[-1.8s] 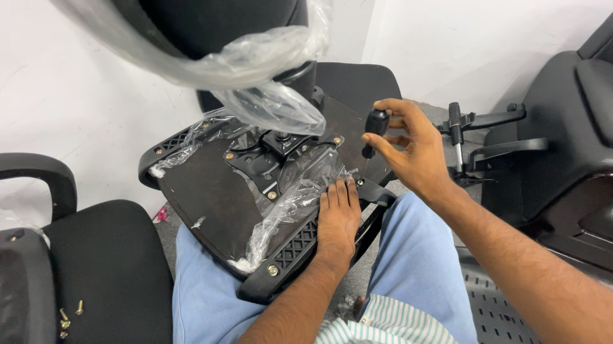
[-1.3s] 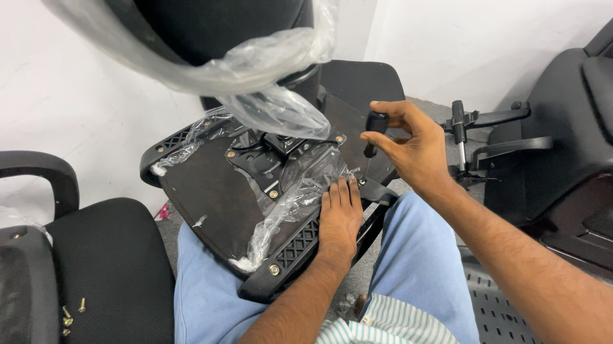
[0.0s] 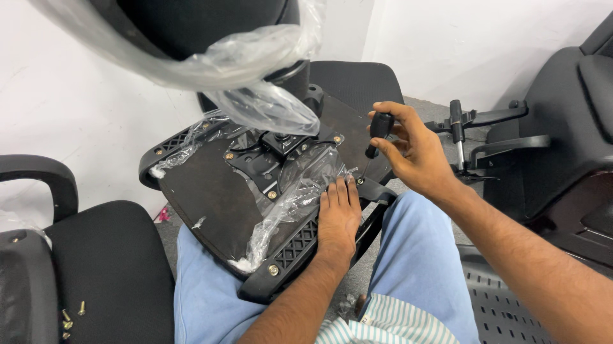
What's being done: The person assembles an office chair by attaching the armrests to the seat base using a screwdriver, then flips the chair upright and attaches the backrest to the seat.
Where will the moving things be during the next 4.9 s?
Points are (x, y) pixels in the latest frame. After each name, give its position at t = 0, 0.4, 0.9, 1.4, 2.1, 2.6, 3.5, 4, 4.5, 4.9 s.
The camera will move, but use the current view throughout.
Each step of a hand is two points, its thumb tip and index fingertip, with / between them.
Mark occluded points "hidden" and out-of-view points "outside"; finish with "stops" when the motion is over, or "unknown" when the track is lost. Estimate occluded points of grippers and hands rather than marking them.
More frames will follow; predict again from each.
right hand: (375, 144)/(378, 109) (376, 141)/(377, 104) (368, 141)/(376, 106) (374, 132)/(386, 96) (380, 133)/(385, 95) (379, 132)/(385, 96) (389, 123)/(395, 97) (369, 132)/(388, 105) (375, 142)/(380, 110) (372, 138)/(399, 108)

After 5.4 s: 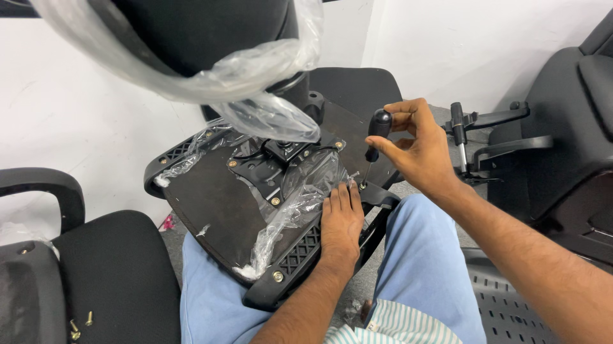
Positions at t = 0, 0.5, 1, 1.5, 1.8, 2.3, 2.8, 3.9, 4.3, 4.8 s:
right hand: (371, 141)/(389, 109) (373, 144)/(374, 108) (368, 141)/(377, 110) (365, 148)/(369, 115) (358, 144)/(367, 113) (371, 141)/(385, 108) (371, 138)/(385, 106) (377, 133)/(384, 104) (362, 135)/(365, 104) (373, 131)/(380, 102)

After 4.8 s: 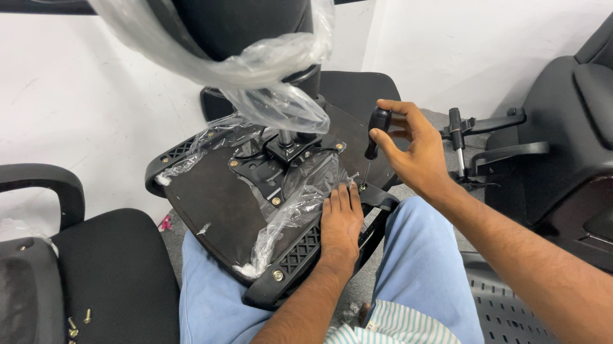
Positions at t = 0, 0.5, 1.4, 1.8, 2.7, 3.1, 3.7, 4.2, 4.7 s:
right hand: (375, 134)/(383, 106) (366, 141)/(364, 109) (379, 142)/(377, 103) (370, 141)/(377, 108) (368, 139)/(378, 107) (375, 137)/(382, 103) (371, 142)/(374, 104) (371, 138)/(380, 103) (378, 143)/(380, 110)

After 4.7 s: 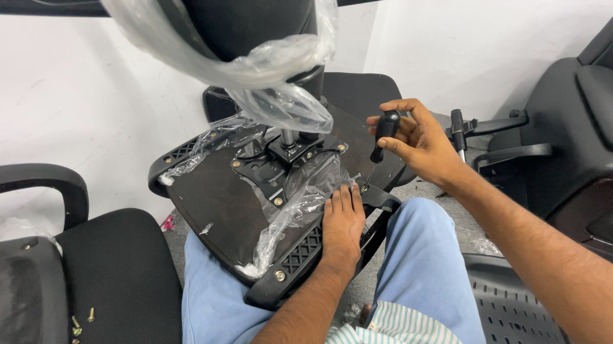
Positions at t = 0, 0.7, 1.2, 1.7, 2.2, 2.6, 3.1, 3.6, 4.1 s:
black-handled screwdriver: (380, 143) (377, 145) (385, 142) (378, 143) (374, 146) (374, 143) (402, 146) (411, 243) (387, 261)
left hand: (347, 242)/(352, 185) (347, 243)/(352, 184) (348, 242)/(351, 184) (347, 243)/(351, 184) (348, 246)/(351, 186) (346, 238)/(350, 183) (345, 236)/(349, 184) (332, 244)/(323, 204) (276, 231)/(287, 215)
right hand: (381, 143)/(383, 110) (372, 143)/(382, 113) (385, 139)/(391, 109) (380, 137)/(375, 108) (374, 141)/(376, 113) (372, 137)/(377, 110) (403, 122)/(404, 93) (360, 201)/(361, 212) (344, 208)/(350, 227)

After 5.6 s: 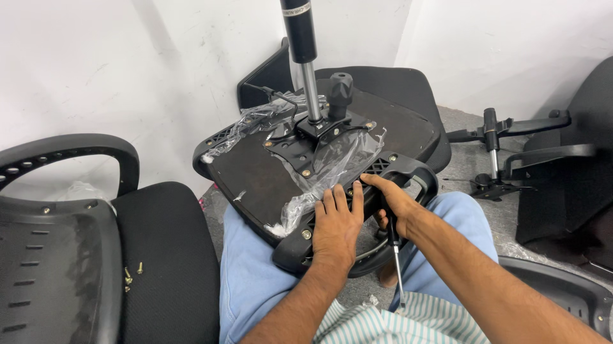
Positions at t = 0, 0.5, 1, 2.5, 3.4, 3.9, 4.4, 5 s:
black-handled screwdriver: (395, 245) (400, 241) (404, 240) (427, 213) (411, 206) (407, 192) (406, 187) (412, 190)
black office chair seat with armrests and wheeled base: (315, 161) (313, 158) (313, 155) (319, 141) (318, 151) (318, 149) (316, 146) (314, 143)
left hand: (345, 237)/(353, 182) (345, 236)/(351, 178) (344, 229)/(351, 175) (333, 201)/(343, 151) (333, 219)/(344, 165) (332, 219)/(344, 165) (333, 222)/(336, 161) (329, 217)/(333, 159)
right hand: (364, 175)/(371, 197) (363, 170)/(370, 194) (365, 168)/(373, 194) (396, 138)/(391, 166) (430, 122)/(403, 157) (434, 135)/(422, 148) (427, 134)/(419, 145) (427, 131)/(426, 144)

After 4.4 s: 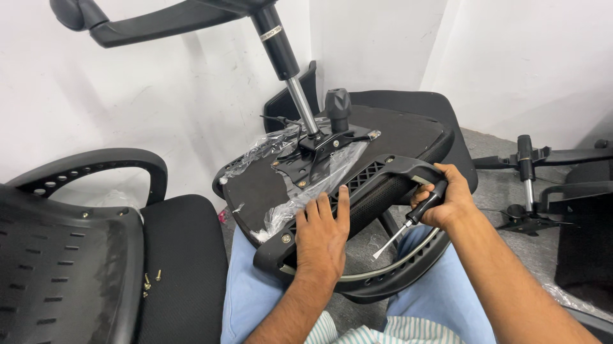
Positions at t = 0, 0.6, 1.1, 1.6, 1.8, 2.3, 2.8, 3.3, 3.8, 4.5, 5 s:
black-handled screwdriver: (414, 216) (420, 219) (419, 216) (417, 216) (418, 217) (420, 218) (419, 218) (419, 222) (418, 222) (425, 230) (426, 225)
black office chair seat with armrests and wheeled base: (324, 171) (322, 168) (320, 170) (321, 169) (322, 170) (322, 170) (320, 169) (321, 169) (321, 174) (327, 176) (336, 174)
left hand: (335, 247)/(339, 187) (331, 242)/(337, 185) (332, 240)/(328, 185) (334, 241)/(328, 186) (334, 243)/(331, 185) (328, 235)/(331, 189) (325, 231)/(327, 189) (322, 230)/(326, 190) (322, 231)/(327, 189) (325, 226)/(334, 187) (330, 213)/(339, 179)
right hand: (436, 164)/(428, 174) (437, 161)/(435, 174) (433, 153)/(430, 171) (430, 160)/(430, 172) (429, 160)/(430, 171) (431, 160)/(433, 170) (430, 158)/(433, 168) (429, 160)/(429, 171) (426, 163)/(427, 174) (437, 174)/(435, 182) (445, 174)/(441, 183)

